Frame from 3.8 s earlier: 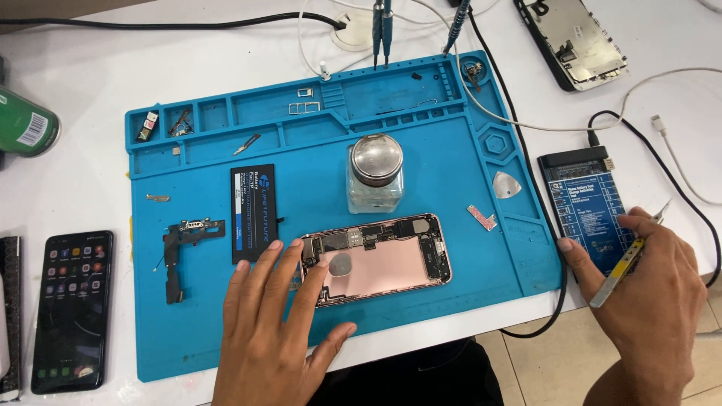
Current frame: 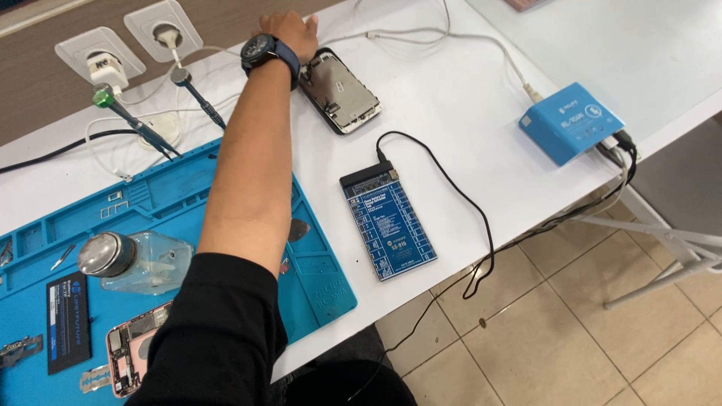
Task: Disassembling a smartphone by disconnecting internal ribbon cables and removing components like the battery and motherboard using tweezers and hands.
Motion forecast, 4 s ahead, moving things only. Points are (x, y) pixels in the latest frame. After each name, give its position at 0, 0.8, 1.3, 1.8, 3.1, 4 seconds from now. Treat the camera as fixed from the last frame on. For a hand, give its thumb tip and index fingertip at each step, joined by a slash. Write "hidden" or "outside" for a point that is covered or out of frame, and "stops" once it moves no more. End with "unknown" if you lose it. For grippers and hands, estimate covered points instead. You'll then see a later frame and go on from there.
yellow-handled tweezers: hidden hidden (432, 382) (406, 321) hidden outside
folded black cable: hidden outside outside outside outside (491, 374)
white drawer: hidden hidden hidden hidden (466, 271) (547, 334)
white charging cable: (333, 39) hidden hidden hidden (264, 87) (264, 87)
left hand: (317, 16)/(295, 22) outside outside outside outside (579, 305)/(562, 333)

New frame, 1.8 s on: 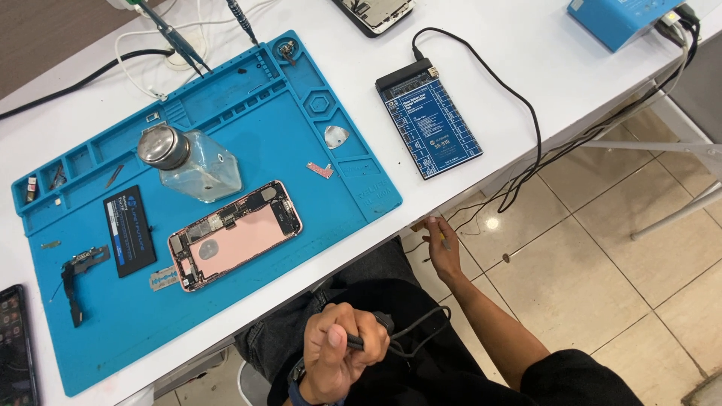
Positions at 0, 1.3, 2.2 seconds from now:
yellow-handled tweezers: (438, 233) hidden (639, 302)
folded black cable: (408, 332) (452, 297) (533, 252)
white drawer: hidden (502, 173) (583, 234)
left hand: (343, 323)/(352, 347) (420, 294)/(414, 325) (631, 173)/(608, 209)
right hand: (432, 216)/(421, 222) (537, 153)/(527, 155) (629, 284)/(632, 286)

